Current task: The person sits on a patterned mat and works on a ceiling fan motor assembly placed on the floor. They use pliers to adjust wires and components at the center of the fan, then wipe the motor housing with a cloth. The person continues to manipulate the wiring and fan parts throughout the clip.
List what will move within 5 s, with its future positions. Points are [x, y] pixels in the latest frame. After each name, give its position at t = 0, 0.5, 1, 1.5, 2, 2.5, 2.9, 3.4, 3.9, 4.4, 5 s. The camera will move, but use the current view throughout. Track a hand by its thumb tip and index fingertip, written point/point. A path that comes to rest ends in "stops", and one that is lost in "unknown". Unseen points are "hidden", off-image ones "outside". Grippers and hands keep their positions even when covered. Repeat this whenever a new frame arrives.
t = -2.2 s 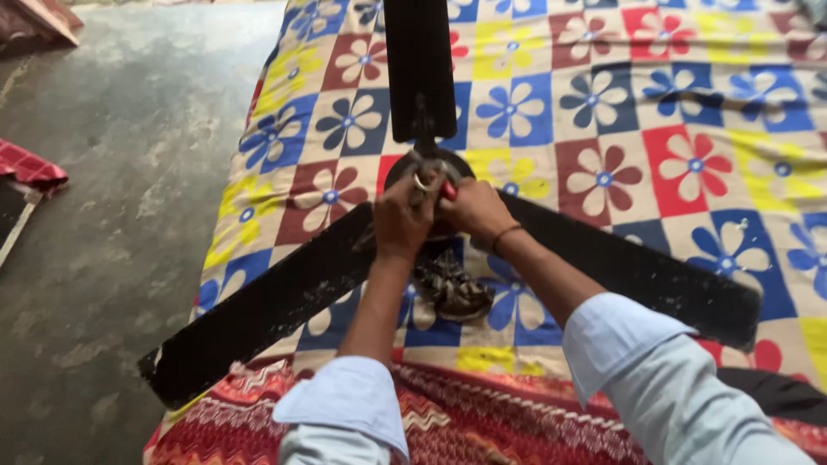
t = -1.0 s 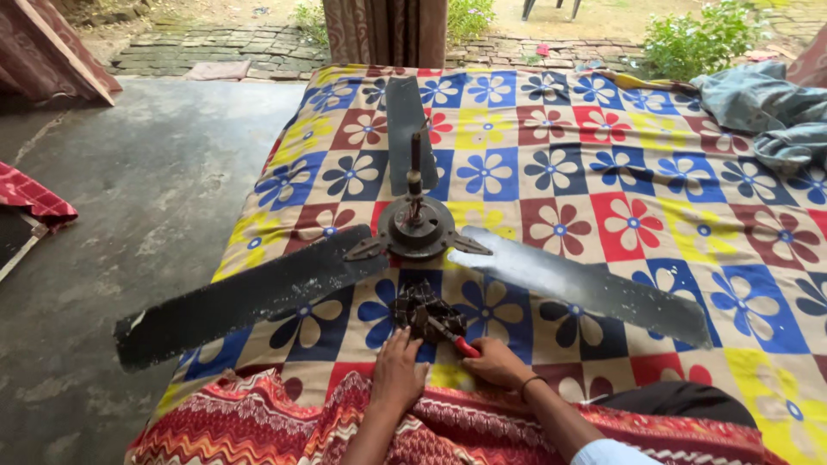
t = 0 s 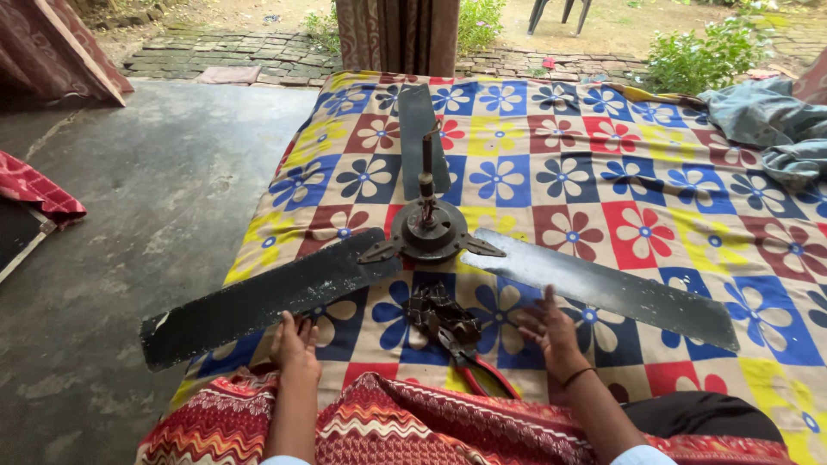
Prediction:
black three-blade ceiling fan: [429, 231] [428, 231] [428, 248] stops
red-handled pliers: [470, 364] [470, 364] [470, 364] [470, 364] [470, 364] [470, 364] [470, 364] [466, 360] [461, 357] [469, 347] [442, 266]
left hand: [288, 312]/[292, 312] [283, 309]/[290, 308] [273, 321]/[280, 320] [280, 322]/[291, 324] [284, 323]/[294, 323] [288, 315]/[300, 314] [283, 309]/[298, 312] [330, 308]/[336, 318] [333, 305]/[343, 308] [329, 301]/[339, 305] [327, 290]/[316, 286]
right hand: [550, 290]/[531, 301] [569, 288]/[557, 288] [582, 294]/[573, 295] [578, 295]/[571, 295] [577, 297]/[570, 297] [577, 298]/[567, 297] [579, 296]/[570, 295] [462, 365]/[482, 355] [460, 388]/[475, 350] [471, 362]/[482, 352] [451, 284]/[451, 268]

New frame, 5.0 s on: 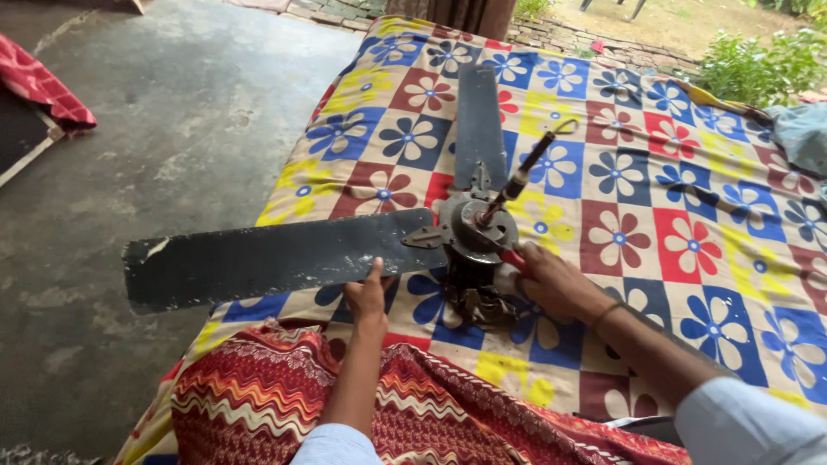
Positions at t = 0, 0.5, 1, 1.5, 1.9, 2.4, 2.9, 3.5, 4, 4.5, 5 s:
black three-blade ceiling fan: [478, 227] [472, 224] [463, 220] [454, 214] [457, 216] [478, 215] [467, 216] [463, 212] [460, 212] [461, 213] [466, 217]
red-handled pliers: [509, 256] [475, 186] [484, 192] [494, 210] [496, 259] [526, 279] [488, 182] [488, 193] [488, 203] [482, 236] [498, 232]
left hand: [380, 260]/[367, 253] [385, 261]/[372, 250] [381, 256]/[376, 249] [383, 252]/[379, 249] [380, 255]/[372, 247] [396, 254]/[403, 265] [419, 258]/[382, 195] [417, 267]/[378, 202] [417, 260]/[381, 208] stops
right hand: [520, 278]/[521, 260] [484, 209]/[467, 191] [495, 202]/[485, 194] [489, 224]/[504, 209] [467, 252]/[489, 270] [516, 289]/[519, 296] [494, 197]/[470, 173] [489, 206]/[469, 192] [481, 209]/[483, 191] [477, 240]/[489, 227] [474, 232]/[493, 238]

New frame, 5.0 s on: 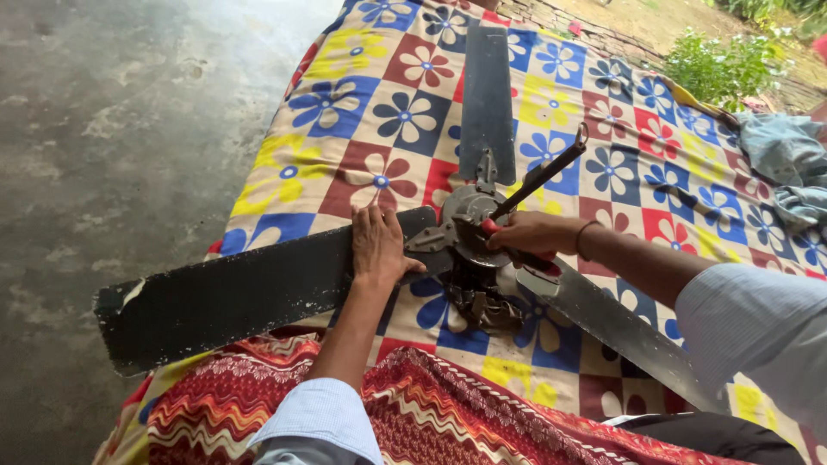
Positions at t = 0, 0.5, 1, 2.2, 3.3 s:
red-handled pliers: [507, 242] [475, 191] [471, 167] [481, 196] [512, 332]
left hand: [427, 268]/[385, 208] [428, 274]/[388, 209] [414, 289]/[400, 206] stops
right hand: [491, 245]/[507, 251] [506, 206]/[501, 181] [495, 178]/[472, 147] [508, 191]/[492, 166] [526, 346]/[522, 333]

